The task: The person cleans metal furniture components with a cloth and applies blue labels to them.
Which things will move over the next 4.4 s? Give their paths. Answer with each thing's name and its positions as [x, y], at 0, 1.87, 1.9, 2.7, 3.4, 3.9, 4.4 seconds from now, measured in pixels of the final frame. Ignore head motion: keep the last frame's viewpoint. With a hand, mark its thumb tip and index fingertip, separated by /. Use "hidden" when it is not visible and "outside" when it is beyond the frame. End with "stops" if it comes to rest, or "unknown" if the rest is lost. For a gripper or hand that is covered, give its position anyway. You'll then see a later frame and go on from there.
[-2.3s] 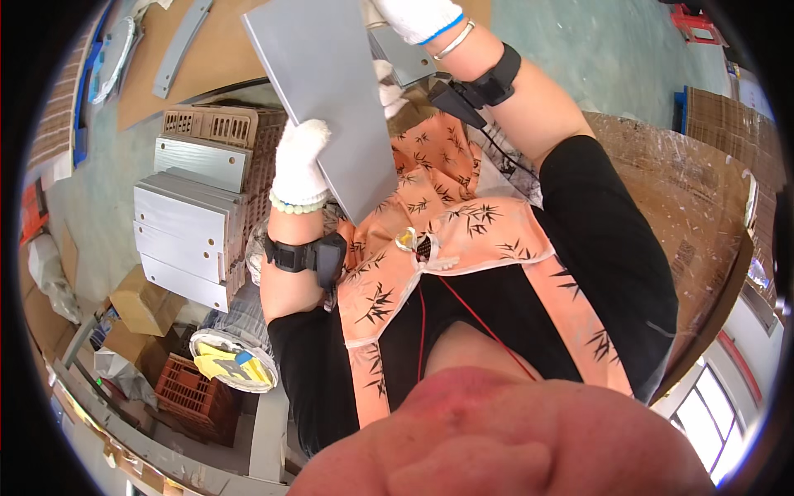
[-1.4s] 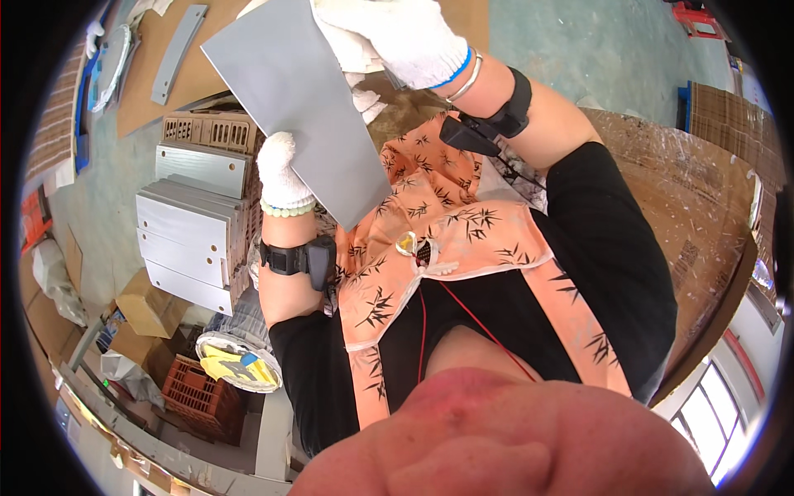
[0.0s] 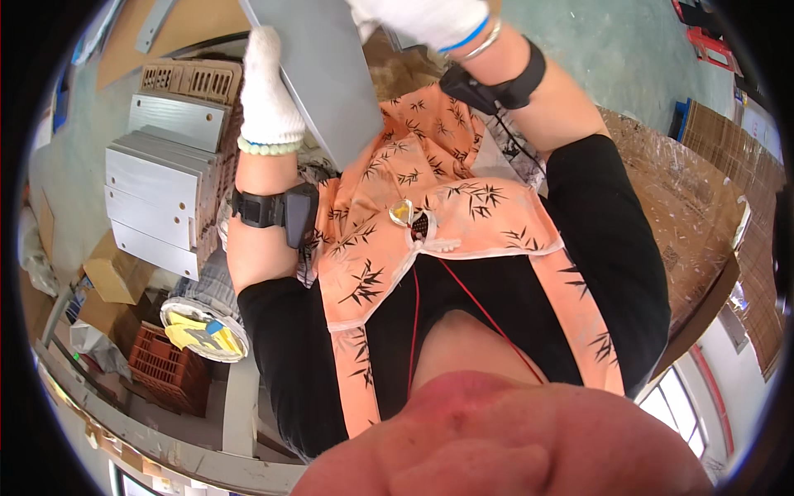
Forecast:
gray rectangular panel with holes: [316, 56] [235, 83] [238, 79] [252, 68] [269, 61] [274, 22] [309, 47]
folded white cloth: [365, 22] [351, 78] [357, 68] [368, 39] [383, 45] [368, 26] outside
left hand: [245, 42]/[302, 7] [123, 104]/[154, 36] [126, 104]/[147, 45] [163, 74]/[136, 57] [184, 95]/[146, 63] [252, 58]/[238, 29] [281, 41]/[297, 37]
right hand: outside [323, 30]/[278, 58] [332, 20]/[284, 53] [349, 58]/[327, 35] [366, 40]/[339, 20] outside [317, 58]/[298, 54]

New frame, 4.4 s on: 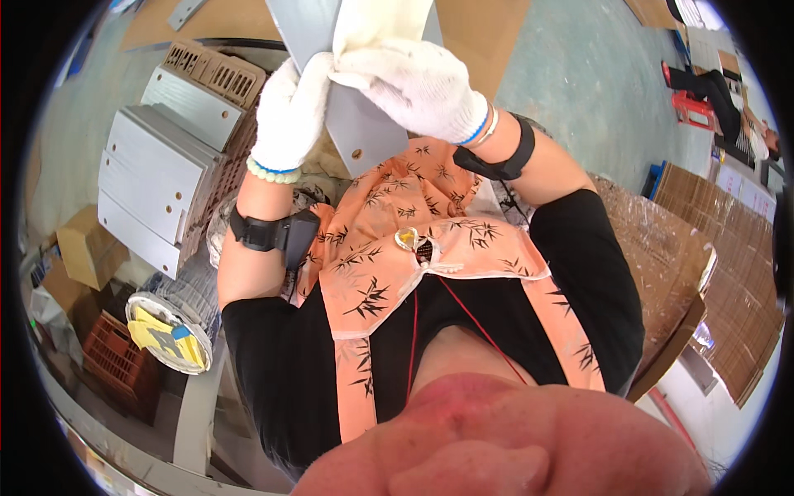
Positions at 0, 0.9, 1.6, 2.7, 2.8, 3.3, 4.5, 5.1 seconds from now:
gray rectangular panel with holes: [347, 68] [374, 93] [298, 76] [249, 140] [202, 157] [108, 203] [356, 83] [455, 104]
folded white cloth: [378, 25] [466, 33] [355, 166] [187, 162] [166, 164] stops
small blue block: [181, 331] [181, 331] [181, 331] [181, 331] [181, 331] [174, 302] outside hidden
left hand: [327, 55]/[336, 56] [361, 85]/[371, 83] [217, 42]/[216, 34] [142, 158]/[161, 104] [150, 178]/[155, 117] [95, 229]/[86, 173] [299, 76]/[329, 50] [429, 122]/[426, 123]
right hand: [355, 81]/[340, 72] outside [368, 164]/[355, 164] [159, 81]/[139, 64] [129, 94]/[112, 81] [172, 317]/[156, 297] outside outside

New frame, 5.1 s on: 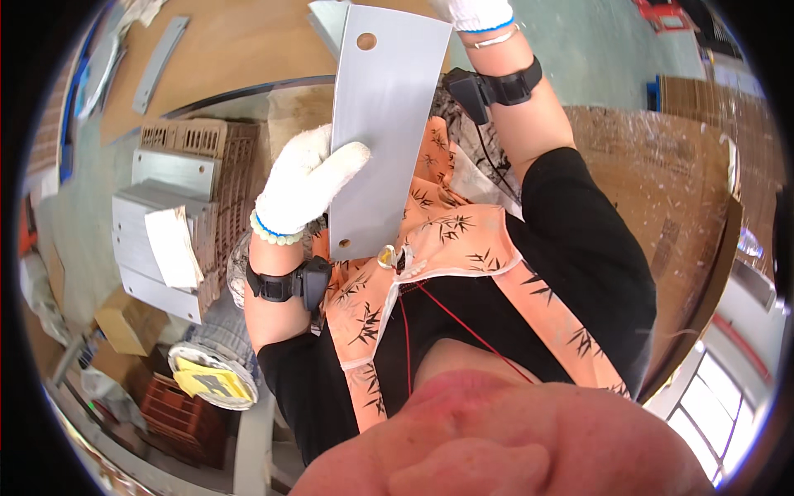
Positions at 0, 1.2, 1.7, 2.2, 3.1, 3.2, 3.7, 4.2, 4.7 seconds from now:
gray rectangular panel with holes: [382, 124] [417, 137] [415, 140] [413, 138] [415, 140] [414, 140] [409, 139] [400, 144] [321, 148]
left hand: [361, 150]/[367, 150] [398, 149]/[404, 156] [395, 151]/[403, 156] [393, 150]/[400, 155] [395, 154]/[402, 159] [396, 154]/[403, 158] [394, 163]/[401, 156] [387, 167]/[396, 153] [255, 97]/[261, 79]

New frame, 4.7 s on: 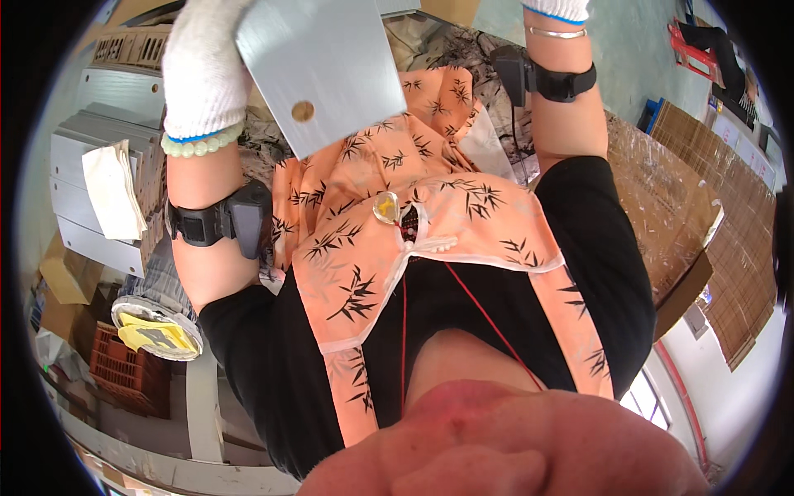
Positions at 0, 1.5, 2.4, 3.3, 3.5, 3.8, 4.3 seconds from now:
gray rectangular panel with holes: [323, 56] [88, 138] [105, 151] [328, 43] [327, 33] [336, 36] [339, 47]
left hand: outside [103, 50]/[105, 94] unknown

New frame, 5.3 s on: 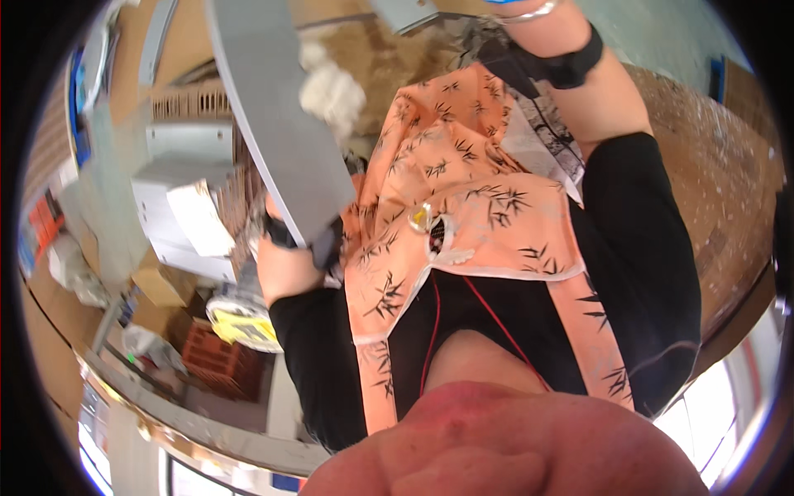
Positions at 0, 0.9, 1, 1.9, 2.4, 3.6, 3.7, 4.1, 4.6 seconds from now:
gray rectangular panel with holes: [275, 105] [166, 214] [167, 207] [172, 204] [175, 202] [182, 192] [182, 192] [180, 168] [341, 54]
left hand: [277, 64]/[318, 59] [132, 176]/[136, 194] [136, 174]/[141, 191] [145, 177]/[148, 184] [142, 173]/[149, 185] [142, 157]/[144, 175] [141, 159]/[144, 176] [132, 146]/[144, 154] [287, 26]/[299, 37]

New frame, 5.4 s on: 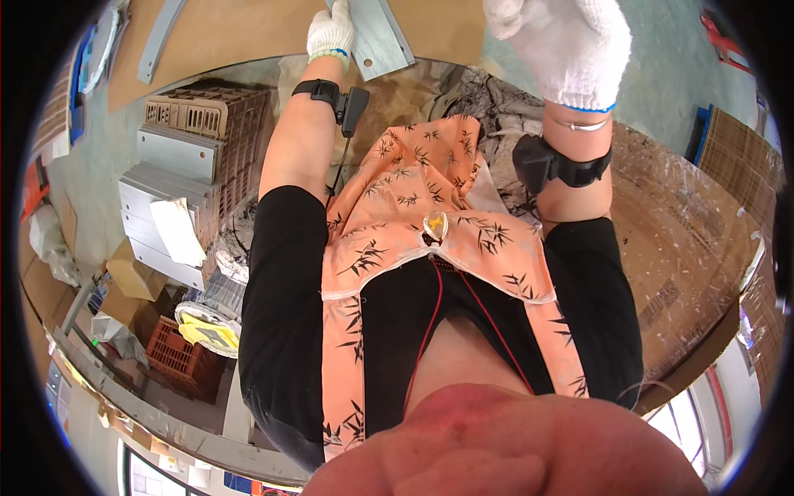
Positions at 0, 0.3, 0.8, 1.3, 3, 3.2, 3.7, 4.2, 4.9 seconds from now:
gray rectangular panel with holes: [372, 25] [370, 26] [354, 51] [322, 35] [365, 41] [365, 41] [365, 41] [365, 41] hidden
small blue block: hidden hidden [417, 57] [398, 105] hidden hidden hidden outside [184, 256]
left hand: [337, 2]/[328, 18] [338, 1]/[327, 16] [331, 47]/[313, 39] [355, 42]/[352, 37] [360, 66]/[360, 51] [387, 114]/[386, 103] [380, 128]/[384, 109] [401, 156]/[410, 121] [111, 330]/[89, 319]
right hand: outside outside [415, 56]/[381, 6] [407, 108]/[359, 80] outside outside outside outside [172, 251]/[176, 242]

